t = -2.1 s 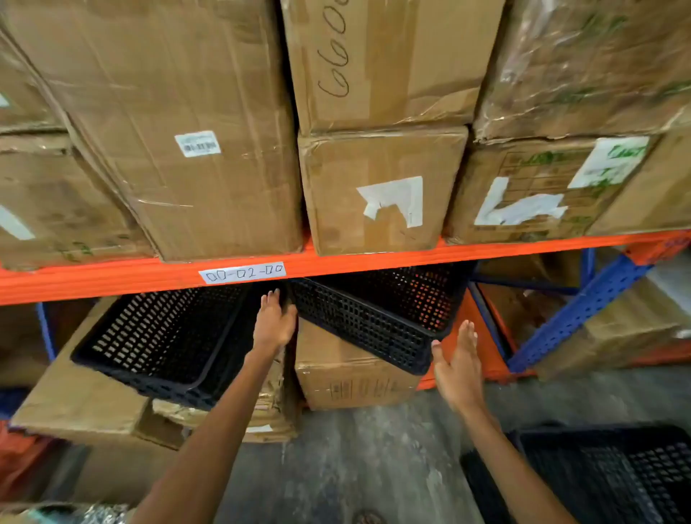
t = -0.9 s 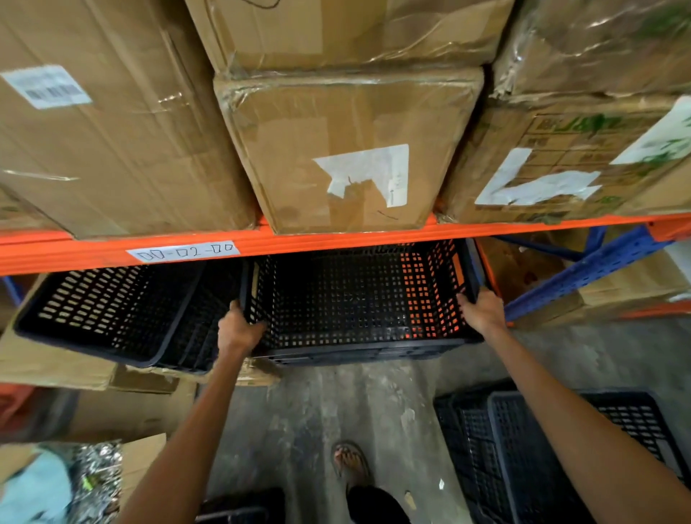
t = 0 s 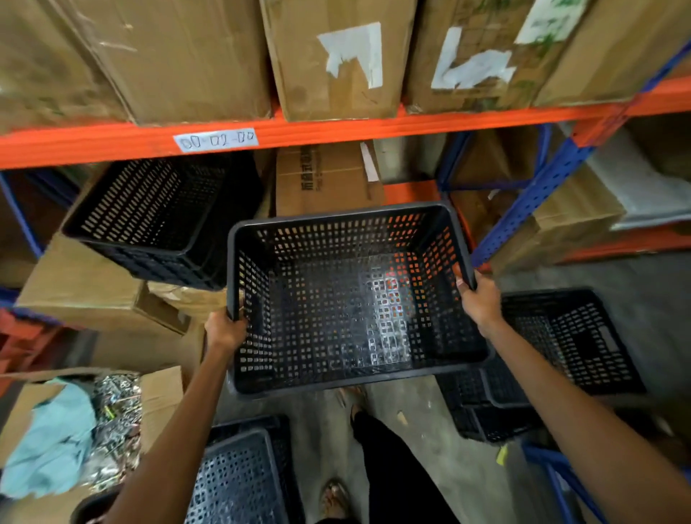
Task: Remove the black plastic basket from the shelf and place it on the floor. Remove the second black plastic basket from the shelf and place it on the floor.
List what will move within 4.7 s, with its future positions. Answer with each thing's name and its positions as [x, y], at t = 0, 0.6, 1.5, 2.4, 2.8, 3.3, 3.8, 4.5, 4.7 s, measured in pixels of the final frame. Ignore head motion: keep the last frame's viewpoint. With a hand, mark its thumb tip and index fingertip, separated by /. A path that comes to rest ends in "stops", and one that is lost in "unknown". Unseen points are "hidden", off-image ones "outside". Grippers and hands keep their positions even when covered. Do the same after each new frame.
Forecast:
black plastic basket: [354, 297] [357, 336] [358, 376] [347, 348] stops
black plastic basket: [167, 221] [167, 221] [167, 221] [167, 221] [167, 221] [162, 211] [151, 232] [140, 238] [135, 242]
left hand: [243, 318]/[237, 315] [270, 349]/[265, 352] [302, 376]/[297, 379] [260, 345]/[247, 339] [164, 265]/[154, 274] [166, 250]/[150, 247] [109, 299]/[106, 293] [52, 278]/[46, 273] [35, 288]/[31, 280]
right hand: [459, 278]/[460, 274] [442, 319]/[444, 313] [413, 355]/[420, 352] [326, 320]/[323, 304] [232, 225]/[242, 215] [209, 205]/[219, 212] [224, 192]/[247, 187] [204, 187]/[212, 175] [207, 191]/[211, 180]

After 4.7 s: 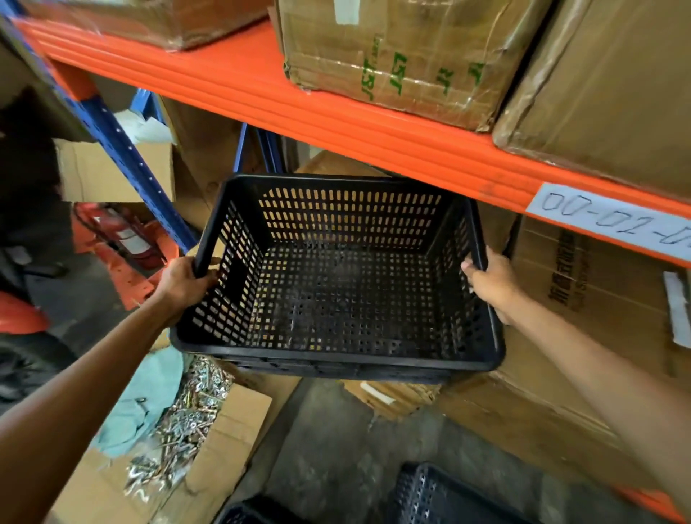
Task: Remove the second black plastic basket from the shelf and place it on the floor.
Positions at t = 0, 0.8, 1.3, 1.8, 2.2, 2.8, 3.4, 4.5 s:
black plastic basket: [340, 279] outside outside outside outside outside outside outside
left hand: [214, 275]/[215, 262] outside outside outside outside outside outside outside
right hand: [465, 259]/[472, 245] outside outside outside outside outside outside outside

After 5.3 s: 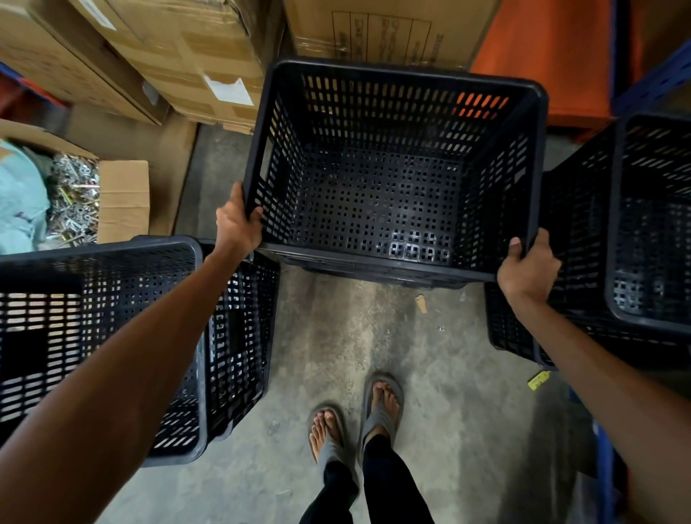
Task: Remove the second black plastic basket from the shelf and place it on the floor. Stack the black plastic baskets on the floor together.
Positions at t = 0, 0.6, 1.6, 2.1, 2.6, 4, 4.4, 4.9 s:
black plastic basket: [394, 175] [380, 198] [380, 207] [382, 211] [374, 213] stops
black plastic basket: [648, 221] [648, 221] [648, 221] [648, 221] [648, 221] outside outside outside
left hand: [257, 207]/[248, 186] [249, 246]/[235, 227] [250, 194]/[255, 130] [251, 187]/[254, 132] [271, 182]/[262, 123] [610, 223]/[583, 218] outside/[671, 173] unknown
right hand: [520, 238]/[537, 230] [515, 254]/[526, 254] [512, 230]/[526, 162] [513, 231]/[522, 174] [502, 205]/[521, 171] outside outside unknown

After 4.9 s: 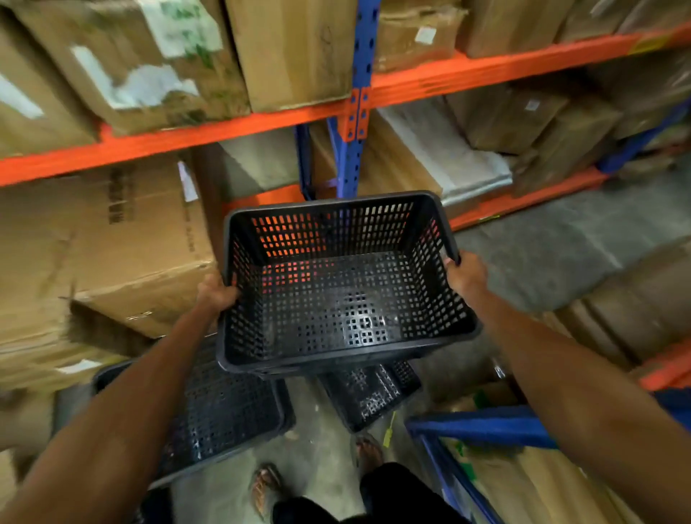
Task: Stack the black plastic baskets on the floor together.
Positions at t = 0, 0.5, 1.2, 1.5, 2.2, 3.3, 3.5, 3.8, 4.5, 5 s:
black plastic basket: [345, 283] [198, 350] [184, 385] [195, 392] [197, 390] [189, 364] [191, 360] [196, 360] [206, 384] [180, 388]
right hand: [448, 259]/[452, 263] [286, 312]/[295, 319] [243, 346]/[250, 351] [249, 351]/[259, 352] [246, 348]/[255, 350] [251, 372]/[238, 334] [255, 372]/[241, 334] [256, 374]/[239, 334] [253, 374]/[241, 333] [249, 376]/[266, 347]

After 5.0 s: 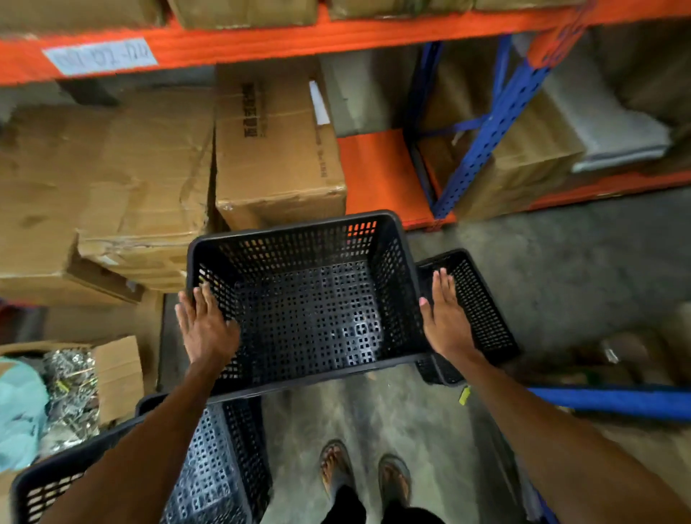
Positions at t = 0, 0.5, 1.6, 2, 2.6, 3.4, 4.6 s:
black plastic basket: [475, 313] [475, 313] [466, 302] [552, 239] [669, 168] [305, 339] [297, 282]
left hand: [232, 327]/[203, 290] [464, 247]/[473, 226] [437, 257]/[434, 252] [469, 193]/[464, 176] [500, 73]/outside outside [107, 258]/[67, 205]
right hand: [424, 301]/[439, 276] [522, 367]/[540, 363] [508, 357]/[507, 367] [654, 285]/[657, 296] outside [528, 167]/[540, 85] [448, 193]/[456, 145]

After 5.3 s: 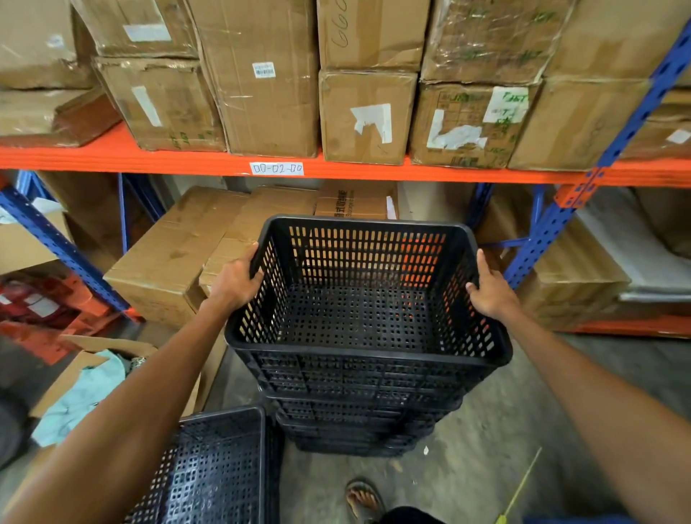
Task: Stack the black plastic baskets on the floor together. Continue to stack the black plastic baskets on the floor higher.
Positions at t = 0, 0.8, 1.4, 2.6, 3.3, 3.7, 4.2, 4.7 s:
black plastic basket: [365, 303] [364, 309] [383, 294] stops
black plastic basket: [200, 470] [200, 470] [200, 470] [177, 491] outside outside [120, 137] [352, 197]
left hand: [261, 269]/[253, 240] [263, 277]/[262, 233] [197, 271]/[195, 248] [87, 522]/outside outside outside outside [158, 129]/[154, 114]
right hand: [468, 283]/[482, 249] [456, 281]/[478, 254] [314, 221]/[326, 202] [251, 476]/[270, 470] [147, 393]/[158, 358] [34, 189]/[37, 149] [301, 43]/[307, 7] [526, 138]/[535, 95]

